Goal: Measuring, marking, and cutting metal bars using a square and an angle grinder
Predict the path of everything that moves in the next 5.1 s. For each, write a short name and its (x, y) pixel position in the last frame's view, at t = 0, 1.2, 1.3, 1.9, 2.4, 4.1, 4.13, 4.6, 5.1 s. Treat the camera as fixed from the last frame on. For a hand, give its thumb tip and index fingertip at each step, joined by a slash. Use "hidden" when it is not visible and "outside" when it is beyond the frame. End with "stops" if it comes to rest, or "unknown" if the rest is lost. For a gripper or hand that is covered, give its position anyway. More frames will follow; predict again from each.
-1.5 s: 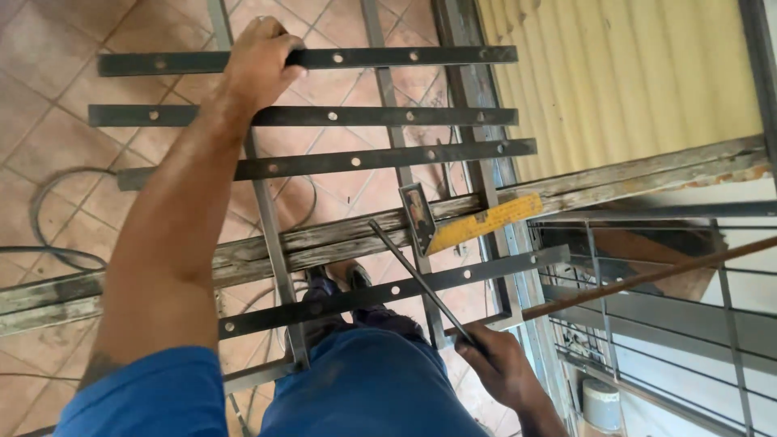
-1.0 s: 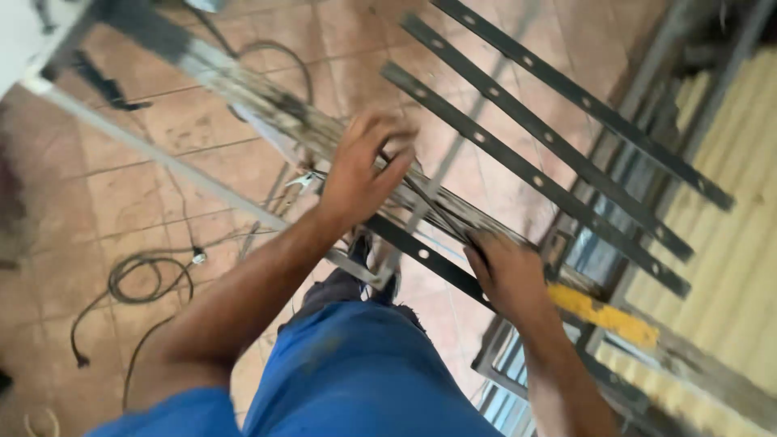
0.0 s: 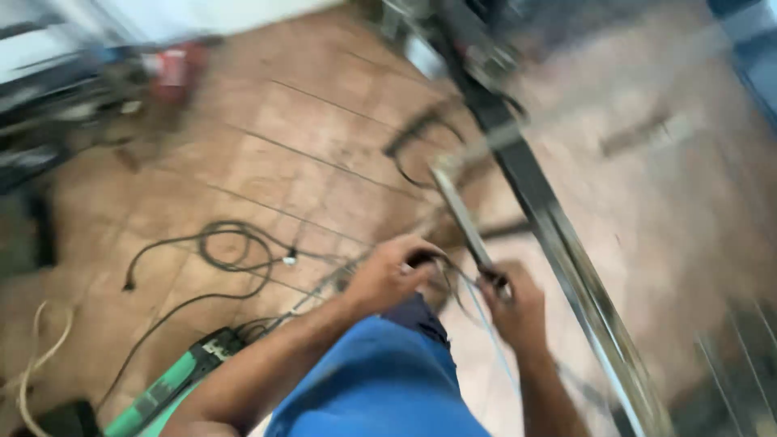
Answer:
angle grinder: (455, 42) (455, 42) (455, 42) (455, 42) (455, 42) (455, 42) (455, 42) (455, 42) (422, 91)
left hand: (431, 266)/(441, 255) outside outside outside outside unknown
right hand: (481, 277)/(484, 267) outside outside outside outside unknown

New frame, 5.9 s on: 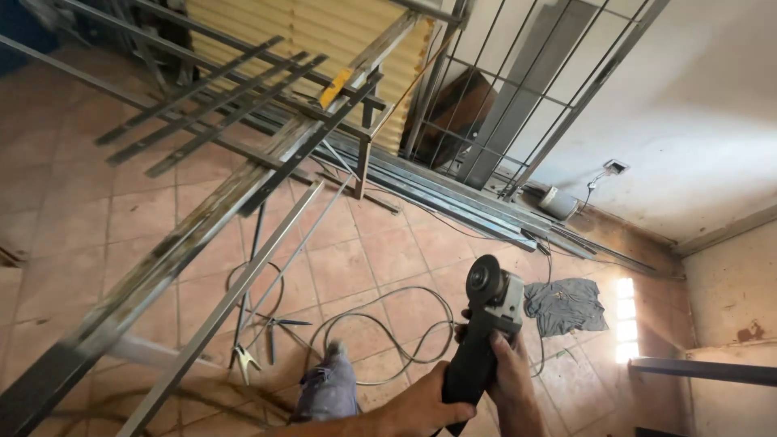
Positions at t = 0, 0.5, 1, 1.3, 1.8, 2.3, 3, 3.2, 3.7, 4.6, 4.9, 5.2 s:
dark flat metal bar with holes: (310, 143) (310, 143) (318, 140) (320, 136) (320, 150) (324, 163) stops
angle grinder: (483, 337) (476, 144) (454, 62) (432, 60) (437, 28) (442, 77) (436, 92) stops
left hand: (473, 409)/(463, 380) (462, 163)/(452, 166) (364, 98)/(358, 82) (360, 91)/(352, 74) (375, 104)/(364, 97) (385, 112)/(371, 111) stops
right hand: (494, 337)/(479, 310) (496, 138)/(472, 146) (451, 53)/(448, 60) (436, 42)/(420, 62) (432, 19)/(436, 32) (435, 76)/(436, 85) (435, 86)/(430, 104) stops

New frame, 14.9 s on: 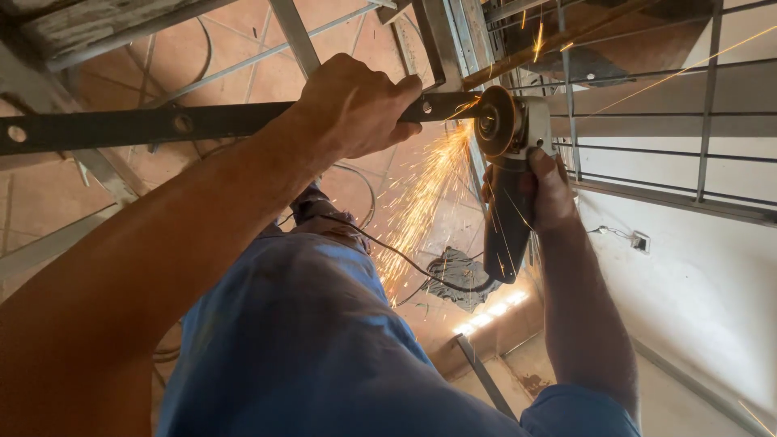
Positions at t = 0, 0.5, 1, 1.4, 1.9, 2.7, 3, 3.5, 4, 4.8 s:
dark flat metal bar with holes: (203, 123) (202, 122) (202, 121) (201, 121) (203, 122) (201, 122) (201, 123) (200, 122) (201, 121) (109, 141)
angle grinder: (511, 180) (511, 179) (511, 179) (507, 179) (510, 177) (509, 178) (510, 178) (511, 175) (515, 182) (495, 274)
left hand: (418, 129)/(395, 90) (417, 131)/(391, 93) (402, 130)/(407, 107) (416, 128)/(394, 92) (417, 128)/(395, 90) (416, 127)/(393, 92) (415, 128)/(394, 92) (417, 128)/(393, 93) (414, 127)/(398, 92) (296, 145)/(264, 109)
right hand: (538, 153)/(490, 161) (537, 152)/(493, 162) (533, 151)/(491, 159) (531, 153)/(493, 164) (535, 149)/(490, 158) (531, 150)/(492, 161) (533, 146)/(493, 161) (537, 147)/(492, 159) (539, 148)/(490, 156) (515, 228)/(498, 255)

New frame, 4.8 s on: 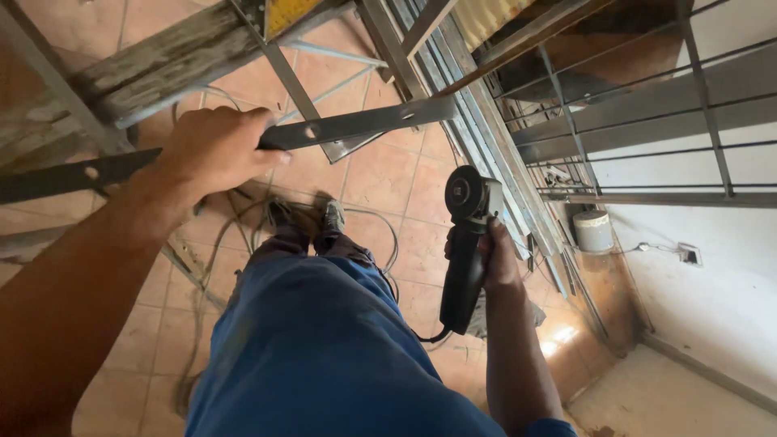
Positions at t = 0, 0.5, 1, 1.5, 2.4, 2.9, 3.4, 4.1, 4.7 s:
dark flat metal bar with holes: (152, 164) (37, 197) (101, 159) (118, 174) (188, 159) (200, 152) (213, 130) stops
angle grinder: (469, 246) (492, 247) (489, 237) (474, 238) (478, 230) (485, 219) (485, 219) (474, 207) (474, 209)
left hand: (289, 158)/(265, 136) (62, 142)/(69, 138) (52, 141)/(68, 127) (103, 186)/(123, 198) (341, 173)/(322, 131) (377, 165)/(351, 131) (386, 150)/(357, 123) stops
right hand: (477, 201)/(470, 231) (510, 206)/(493, 232) (522, 216)/(476, 210) (504, 218)/(462, 214) (484, 206)/(477, 197) (503, 199)/(475, 203) (502, 196)/(476, 203) (494, 186)/(466, 196) (492, 186)/(466, 192)

